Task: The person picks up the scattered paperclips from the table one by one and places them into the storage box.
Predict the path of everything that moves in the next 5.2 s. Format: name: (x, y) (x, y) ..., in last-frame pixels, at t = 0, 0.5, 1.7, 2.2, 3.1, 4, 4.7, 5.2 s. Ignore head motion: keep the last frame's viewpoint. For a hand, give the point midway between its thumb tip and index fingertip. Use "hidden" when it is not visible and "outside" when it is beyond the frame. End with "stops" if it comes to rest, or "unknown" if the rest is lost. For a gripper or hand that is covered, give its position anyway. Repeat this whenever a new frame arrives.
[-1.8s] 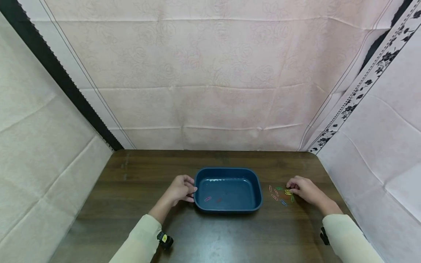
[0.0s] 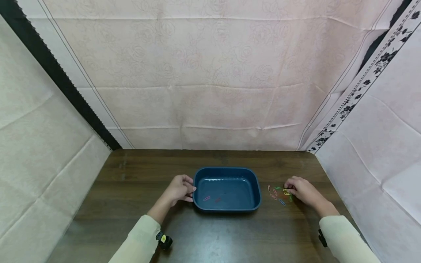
yellow paperclip: (285, 190) (285, 189) (285, 189) (283, 187) (269, 181) (253, 184) (239, 192) (233, 196)
right hand: (285, 189) (285, 189) (285, 190) (283, 187) (270, 181) (252, 184) (238, 192) (231, 196)

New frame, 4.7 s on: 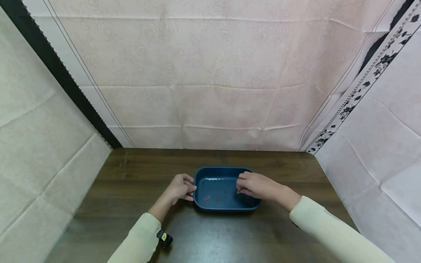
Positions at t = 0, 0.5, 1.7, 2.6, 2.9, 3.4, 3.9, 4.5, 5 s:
yellow paperclip: (239, 191) (233, 195) (228, 201) stops
right hand: (238, 191) (232, 195) (226, 200) (224, 201) (226, 200) (230, 196) (237, 190) (254, 186) (268, 181)

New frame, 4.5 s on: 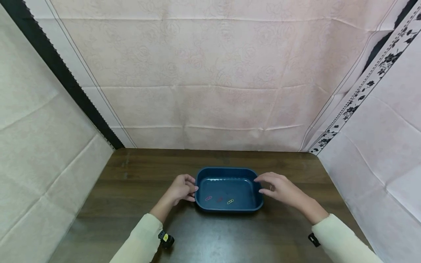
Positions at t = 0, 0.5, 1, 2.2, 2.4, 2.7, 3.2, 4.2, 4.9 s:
right hand: (256, 187) (269, 182) (282, 184) (287, 192) stops

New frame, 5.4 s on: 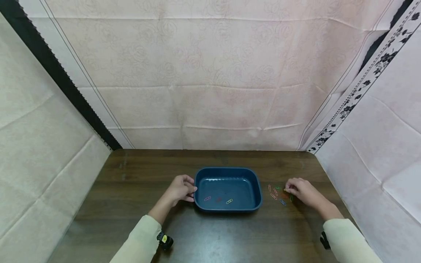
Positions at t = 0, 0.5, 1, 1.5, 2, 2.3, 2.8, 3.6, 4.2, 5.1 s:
yellow paperclip: (286, 190) (282, 184) (273, 181) (264, 183) (254, 186) (249, 188) (243, 192) (239, 199) stops
right hand: (285, 190) (281, 185) (272, 182) (262, 183) (252, 187) (248, 188) (242, 193) (236, 198) (237, 202) (238, 194)

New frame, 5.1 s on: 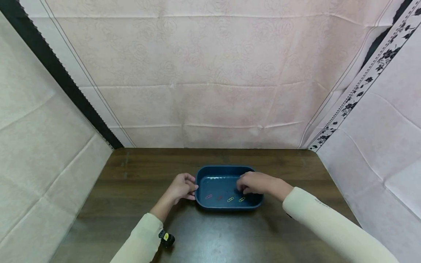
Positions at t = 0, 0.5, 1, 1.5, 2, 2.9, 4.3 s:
right hand: (239, 192) (246, 187) (258, 180) (272, 179) (283, 182) (290, 194) (291, 196)

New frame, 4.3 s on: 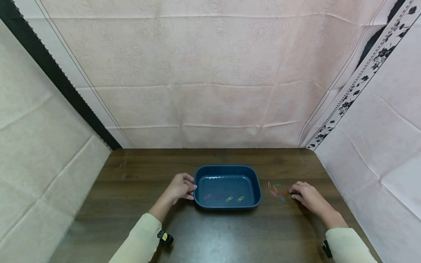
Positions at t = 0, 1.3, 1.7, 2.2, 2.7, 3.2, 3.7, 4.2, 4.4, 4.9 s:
green paperclip: (291, 195) (291, 194) (293, 193) (292, 193) (291, 192) (286, 187) (275, 180) (258, 176) (251, 175) (236, 177)
right hand: (289, 195) (290, 196) (291, 195) (292, 195) (290, 194) (285, 188) (273, 181) (257, 176) (250, 176) (234, 177)

